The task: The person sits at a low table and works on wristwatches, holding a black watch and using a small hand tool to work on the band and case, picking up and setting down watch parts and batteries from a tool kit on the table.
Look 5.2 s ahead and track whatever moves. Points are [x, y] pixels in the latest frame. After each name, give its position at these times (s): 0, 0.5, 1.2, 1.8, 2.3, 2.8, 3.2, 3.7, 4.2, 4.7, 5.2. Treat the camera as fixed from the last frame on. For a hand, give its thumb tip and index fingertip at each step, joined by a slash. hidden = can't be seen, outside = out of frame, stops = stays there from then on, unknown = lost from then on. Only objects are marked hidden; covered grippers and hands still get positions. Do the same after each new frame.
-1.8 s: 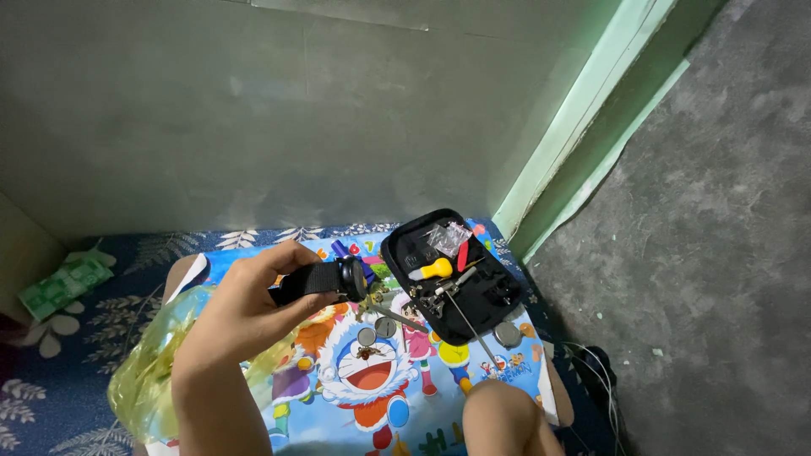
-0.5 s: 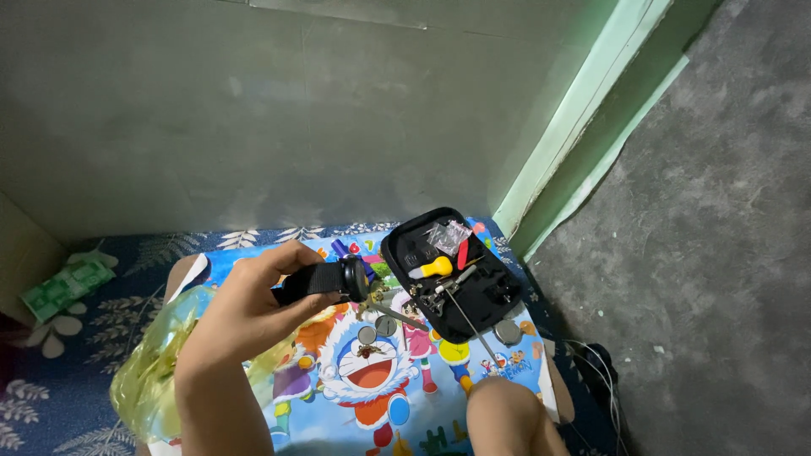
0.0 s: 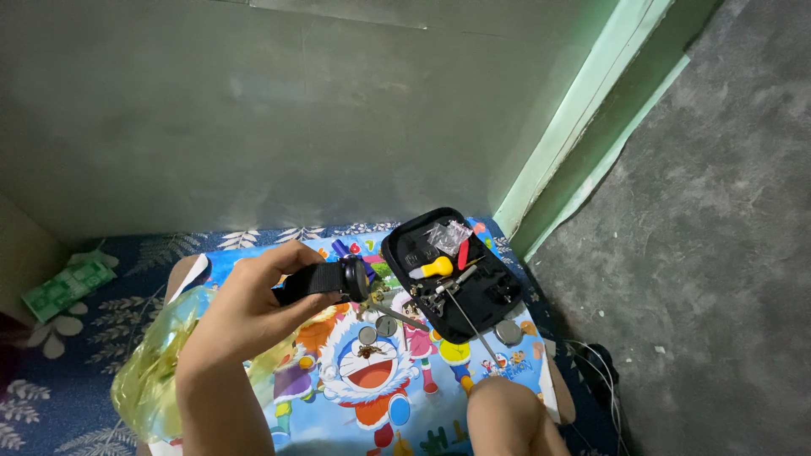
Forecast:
black wristwatch: [329, 280] [348, 270] [387, 249] [398, 279] [381, 291] [372, 289] [364, 290] [375, 275] [379, 268] [379, 283] [389, 291]
left hand: [329, 296]/[326, 276] [351, 295]/[341, 276] [370, 265]/[354, 243] [384, 291]/[374, 280] [370, 309]/[355, 284] [370, 311]/[349, 290] [365, 308]/[341, 290] [379, 306]/[378, 266] [375, 291]/[366, 270] [378, 308]/[369, 284] [384, 324]/[373, 299]

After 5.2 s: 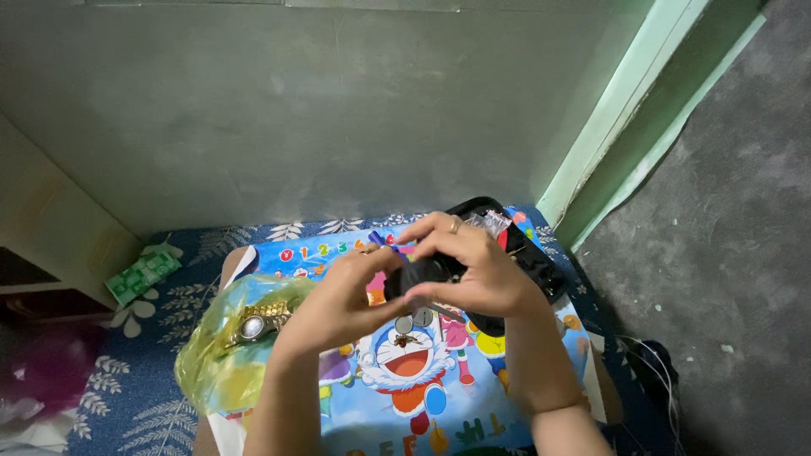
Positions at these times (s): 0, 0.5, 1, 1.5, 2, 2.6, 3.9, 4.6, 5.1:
black wristwatch: [418, 275] [352, 240] [352, 238] [347, 236] [355, 241] [373, 239] [386, 242] stops
left hand: [414, 308]/[403, 283] [364, 236]/[356, 235] [369, 246]/[367, 251] [365, 246]/[362, 254] [374, 254]/[372, 259] [391, 260]/[393, 243] [408, 288]/[414, 240] [407, 289]/[414, 244] [402, 288]/[407, 240]
right hand: [402, 304]/[415, 270] [419, 231]/[435, 244] [417, 246]/[425, 264] [423, 248]/[427, 260] [420, 259]/[421, 262] [407, 263]/[436, 269] [426, 256]/[431, 265] [414, 273]/[421, 278] [424, 261]/[421, 271]

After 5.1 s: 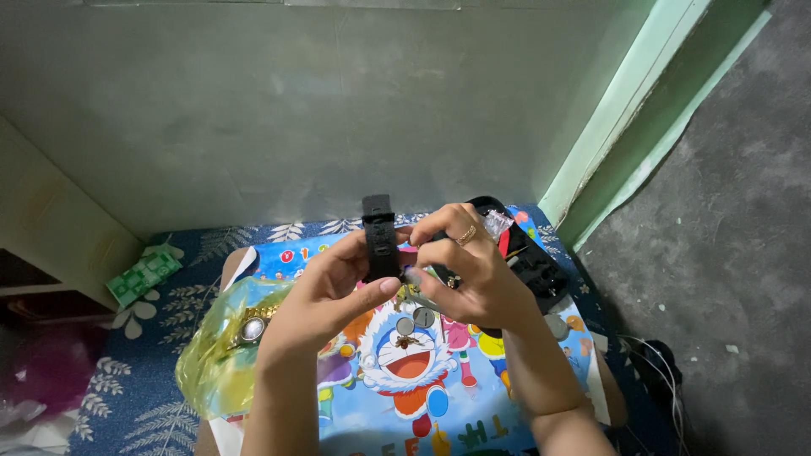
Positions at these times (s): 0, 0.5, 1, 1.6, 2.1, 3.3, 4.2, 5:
black wristwatch: [381, 241] [375, 236] [379, 241] [376, 214] [334, 199] [318, 226] [389, 260] [392, 264]
left hand: [402, 290]/[406, 241] [396, 279]/[396, 225] [406, 286]/[402, 243] [379, 252]/[396, 207] [371, 241]/[345, 183] [327, 237]/[316, 198] [401, 286]/[400, 226] [390, 304]/[409, 239]
right hand: [423, 262]/[420, 272] [414, 249]/[409, 245] [416, 255]/[411, 246] [426, 269]/[443, 280] [436, 274]/[439, 277] [427, 264]/[427, 215] [441, 271]/[447, 236] [435, 288]/[450, 260]

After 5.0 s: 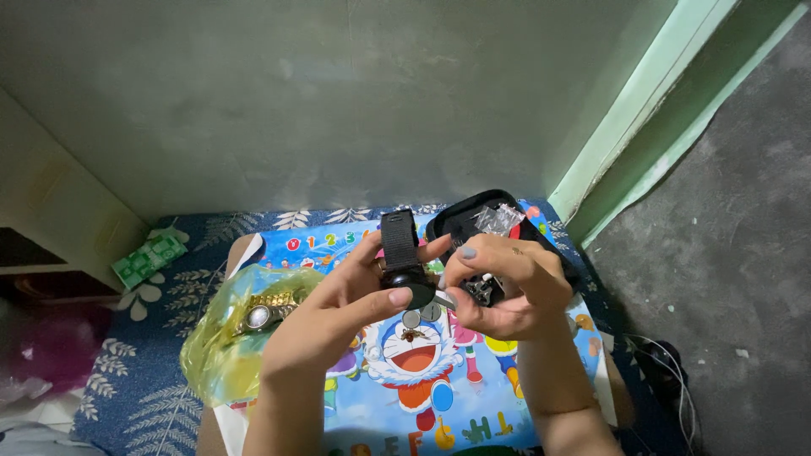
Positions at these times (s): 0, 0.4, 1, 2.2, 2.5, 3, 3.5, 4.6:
black wristwatch: [403, 260] [384, 249] [254, 360] [358, 313] [359, 279] [385, 288] [383, 295] [387, 289]
small metal watch hammer: hidden hidden [515, 302] [515, 302] [515, 302] [508, 293] [440, 301] [431, 313]
left hand: [400, 301]/[420, 233] [396, 298]/[406, 224] [240, 422]/[261, 340] [370, 345]/[359, 299] [357, 322]/[382, 278] [370, 322]/[381, 273] [387, 321]/[381, 299] [389, 323]/[386, 300]
right hand: [447, 286]/[465, 258] [477, 300]/[508, 300] outside [473, 394]/[472, 376] [451, 302]/[448, 299] [514, 314]/[523, 309] [460, 335]/[450, 327] [451, 329]/[442, 314]

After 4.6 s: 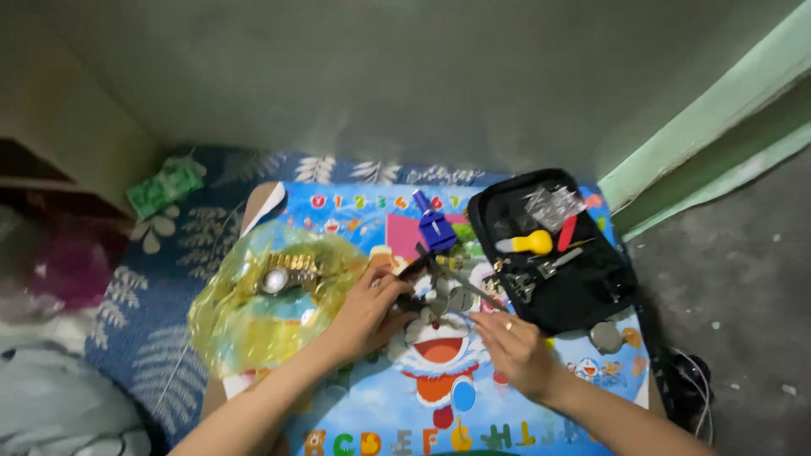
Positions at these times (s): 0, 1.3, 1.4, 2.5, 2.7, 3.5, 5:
black wristwatch: [414, 279] [414, 283] [414, 283] [410, 288] [409, 291] [412, 295] [407, 286]
small metal watch hammer: [461, 314] [473, 326] [467, 323] [467, 311] [476, 295] [477, 317] [461, 313]
left hand: [412, 316]/[413, 292] [410, 317]/[413, 294] [409, 318]/[413, 296] [407, 320]/[407, 305] stops
right hand: [480, 332]/[473, 315] [486, 340]/[481, 327] [483, 338]/[477, 326] [495, 333]/[489, 321] [504, 330]/[496, 322] [495, 336]/[484, 320] [493, 337]/[478, 314]

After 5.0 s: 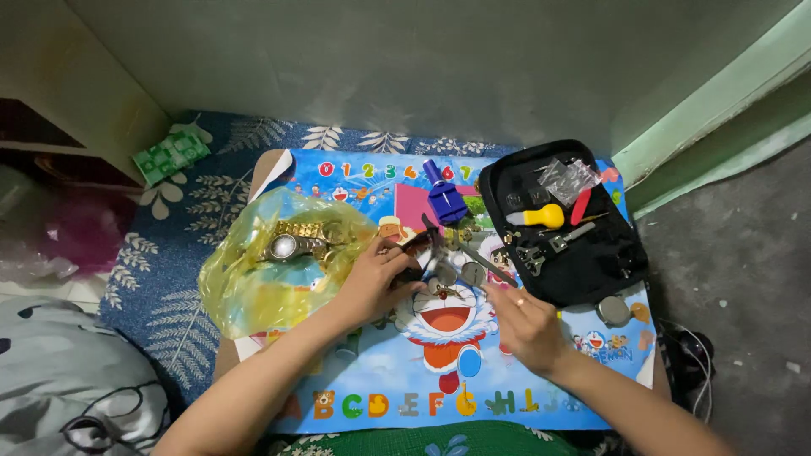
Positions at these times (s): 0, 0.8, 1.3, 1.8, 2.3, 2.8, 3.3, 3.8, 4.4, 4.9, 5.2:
small metal watch hammer: [470, 280] [473, 285] [474, 288] [466, 295] [468, 293] [472, 289] [466, 295] [468, 303] [466, 297] stops
right hand: [502, 305]/[488, 281] [500, 309]/[489, 289] [497, 306]/[491, 291] [491, 313]/[483, 300] [489, 311]/[486, 301] [491, 306]/[488, 303] [485, 312]/[485, 304] [488, 317]/[486, 312] [484, 313]/[482, 310] stops

